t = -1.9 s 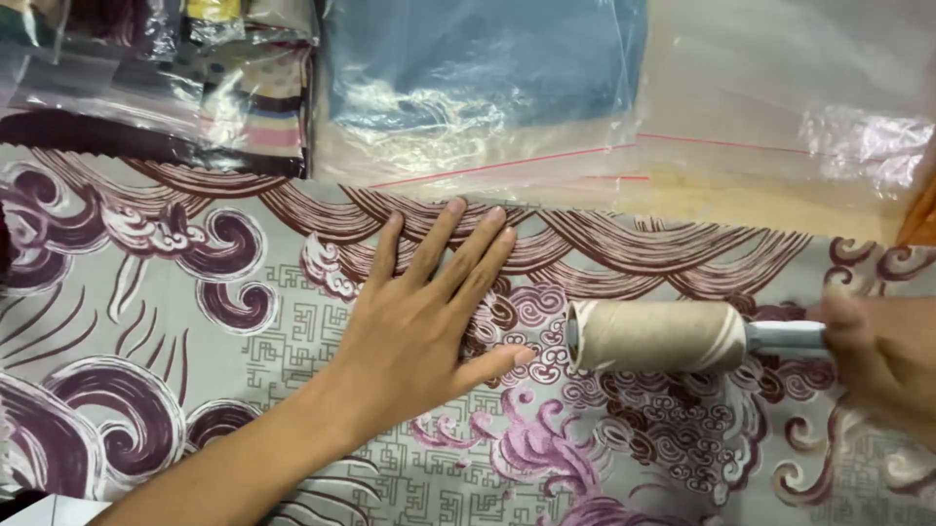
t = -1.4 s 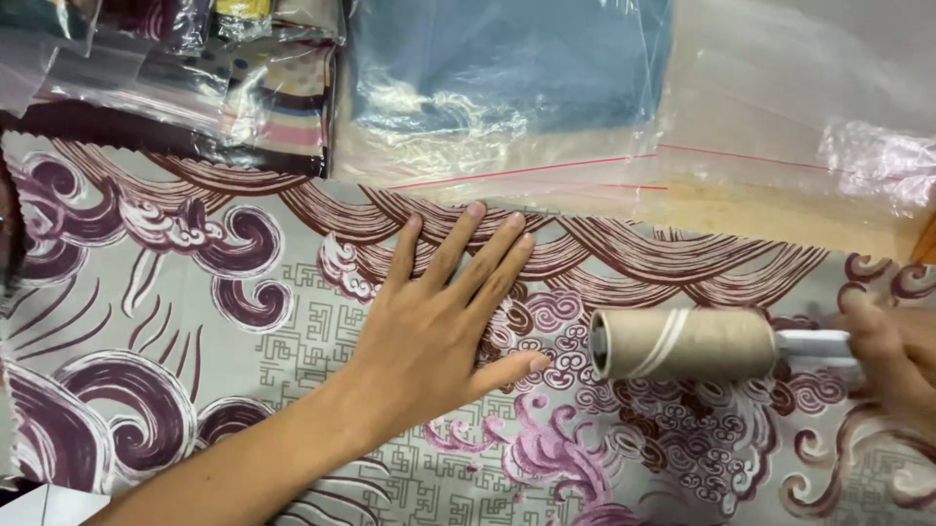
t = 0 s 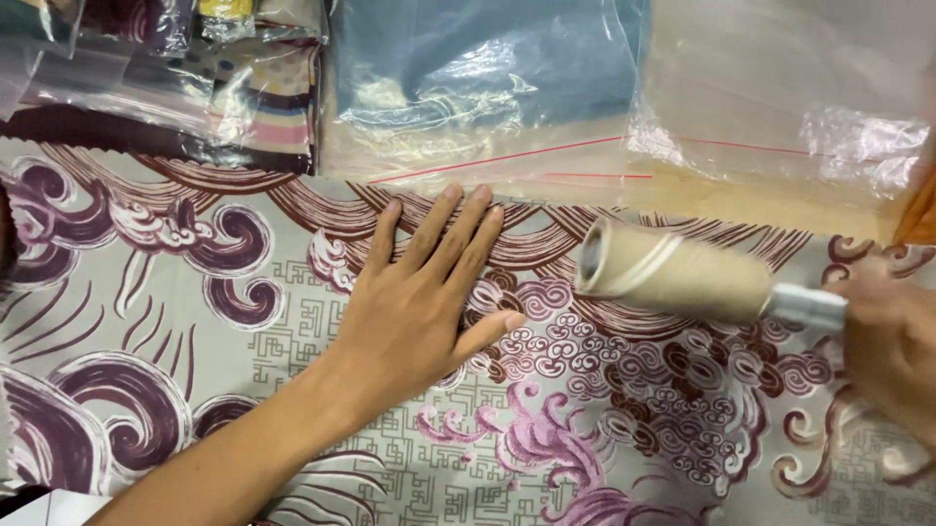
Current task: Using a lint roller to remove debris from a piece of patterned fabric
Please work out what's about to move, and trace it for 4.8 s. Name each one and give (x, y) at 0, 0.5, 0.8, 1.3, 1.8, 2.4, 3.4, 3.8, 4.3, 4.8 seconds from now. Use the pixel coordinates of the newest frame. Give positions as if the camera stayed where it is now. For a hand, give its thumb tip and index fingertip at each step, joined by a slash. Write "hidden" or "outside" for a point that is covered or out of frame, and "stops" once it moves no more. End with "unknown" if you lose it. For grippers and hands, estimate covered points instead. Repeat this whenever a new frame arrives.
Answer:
lint roller with grey handle: (696, 279) (680, 282) (678, 230) (666, 251) (577, 522) (590, 466) (600, 437) outside (514, 383) (577, 167)
left hand: (526, 323)/(501, 209) (522, 322)/(497, 212) (520, 322)/(507, 219) (506, 304)/(521, 244) (504, 298)/(524, 237) (504, 293)/(525, 235) (508, 298)/(531, 233) (500, 292)/(520, 227) (342, 307)/(315, 217) (335, 309)/(314, 219)
right hand: (869, 270)/(827, 315) (828, 286)/(803, 297) (824, 266)/(829, 315) (764, 332)/(781, 320) (711, 525)/(721, 511) outside/(711, 507) (703, 504)/(738, 489) outside (629, 426)/(654, 399) (671, 256)/(711, 242)

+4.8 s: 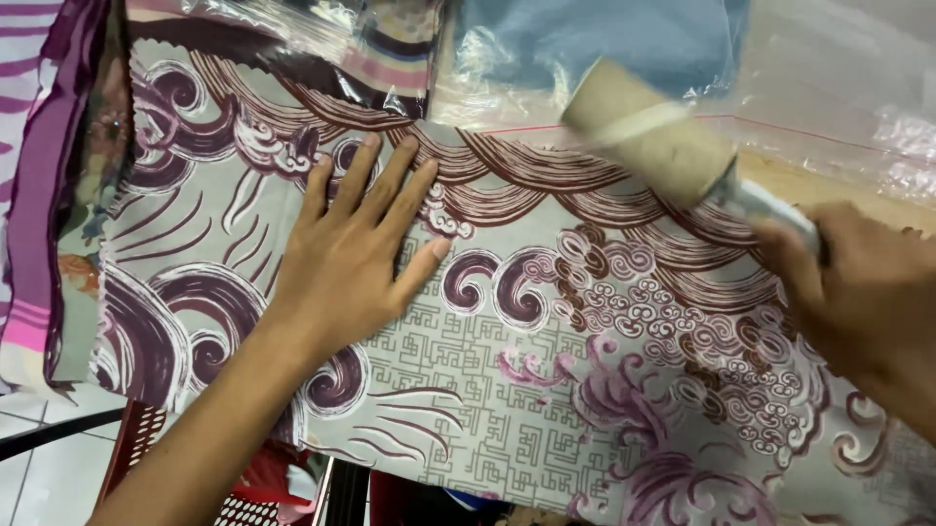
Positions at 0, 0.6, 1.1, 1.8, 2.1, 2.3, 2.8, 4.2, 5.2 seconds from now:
lint roller with grey handle: (668, 148) (585, 235) (531, 193) (594, 281) (647, 237) (641, 255) (560, 424) (546, 383) (661, 321)
left hand: (445, 247)/(433, 160) (454, 249)/(392, 135) (474, 283)/(375, 128) (451, 235)/(427, 140) (451, 234)/(432, 146) (462, 228)/(442, 146) (458, 223)/(439, 138) stops
right hand: (760, 233)/(791, 227) (693, 303)/(724, 276) (627, 265)/(671, 232) (715, 337)/(722, 319) (728, 331)/(762, 311) (719, 358)/(747, 342) (714, 477)/(689, 430) (653, 464)/(663, 442) (782, 364)/(782, 339)

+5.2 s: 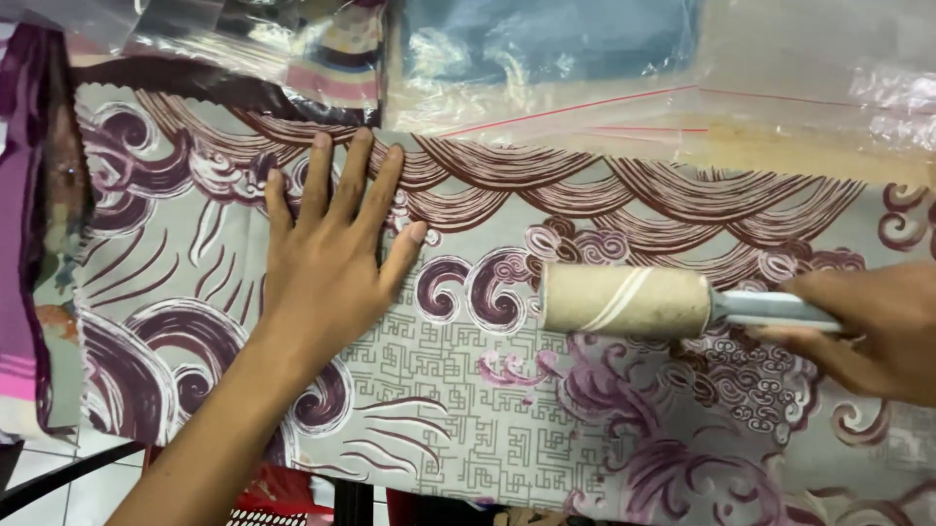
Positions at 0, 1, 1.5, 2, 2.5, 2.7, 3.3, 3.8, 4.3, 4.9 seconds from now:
lint roller with grey handle: (648, 304) (562, 232) (545, 231) (544, 210) (467, 513) (494, 361) (513, 320) (553, 109) (486, 179) (449, 310)
left hand: (419, 227)/(396, 146) (426, 240)/(420, 167) (392, 216)/(403, 159) (392, 212)/(405, 159) (399, 211)/(411, 157) (401, 212)/(412, 156) (371, 202)/(379, 134) (332, 190)/(328, 112) (297, 175)/(292, 92) (288, 267)/(264, 190)
right hand: (773, 337)/(772, 310) (680, 276)/(699, 239) (651, 271)/(679, 247) (628, 296)/(672, 285) (596, 489)/(610, 480) (615, 415)/(624, 384) (638, 375)/(642, 335) (642, 203)/(674, 201) (598, 259)/(623, 250) (550, 325)/(579, 317)

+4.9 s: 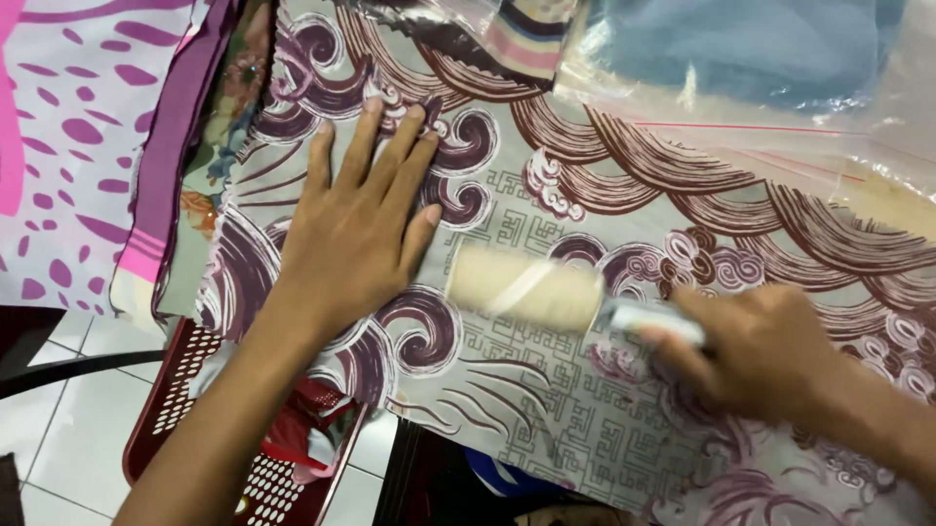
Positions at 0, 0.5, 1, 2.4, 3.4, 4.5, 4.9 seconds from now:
lint roller with grey handle: (546, 295) (620, 142) (612, 118) (607, 233) (513, 454) (653, 211) (598, 248)
right hand: (655, 332)/(679, 332) (708, 231)/(748, 244) (692, 202)/(737, 199) (705, 312)/(757, 325) (630, 484)/(654, 444) (741, 279)/(779, 282) (698, 303)/(724, 280)

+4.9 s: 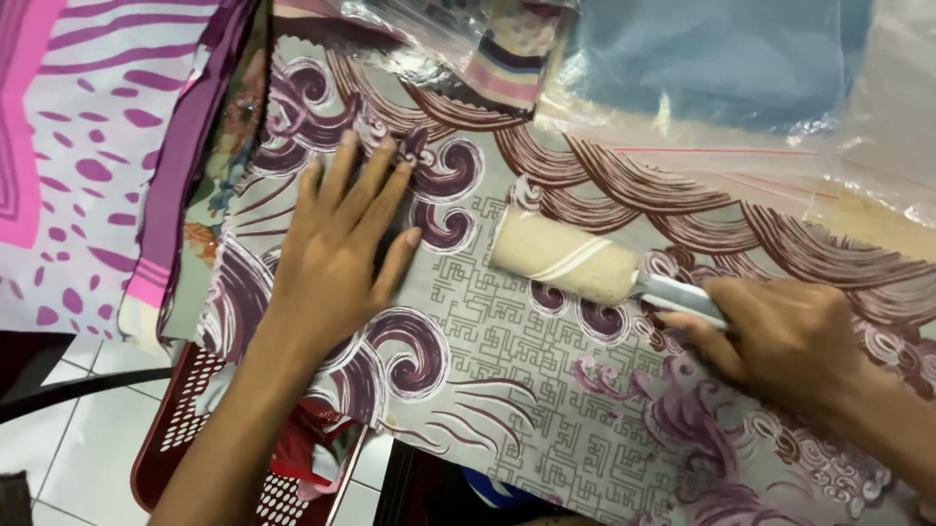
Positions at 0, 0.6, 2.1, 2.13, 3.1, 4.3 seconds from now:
lint roller with grey handle: (585, 264) (523, 242) (481, 295) (468, 323) (475, 306) (507, 222)
left hand: (419, 233)/(405, 167) (380, 265)/(362, 197) (370, 160)/(371, 127) (379, 154)/(383, 116) (389, 163)/(393, 96) (389, 163)/(394, 97)
right hand: (682, 318)/(708, 295) (617, 281)/(652, 272) (585, 359)/(625, 361) (577, 377)/(617, 380) (571, 345)/(625, 344) (595, 303)/(635, 300)

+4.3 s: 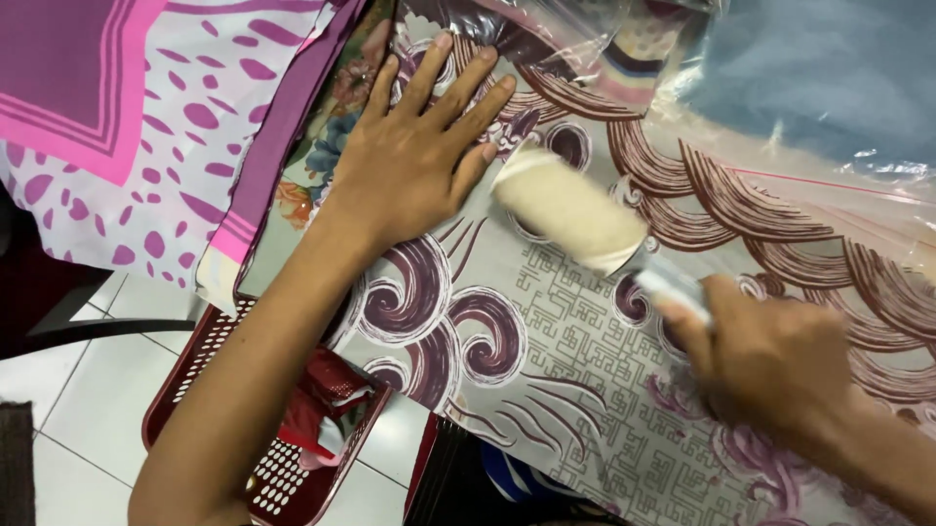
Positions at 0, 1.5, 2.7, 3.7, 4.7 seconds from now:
lint roller with grey handle: (588, 224) (566, 301) (492, 408) (539, 138) (521, 48)
left hand: (494, 149)/(511, 82) (492, 149)/(508, 77) (493, 142)/(500, 67) (358, 291)/(354, 229) (357, 292)/(354, 229)
right hand: (675, 316)/(710, 319) (648, 394)/(692, 395) (599, 472)/(621, 448) (622, 201)/(661, 208) (594, 157)/(646, 171)

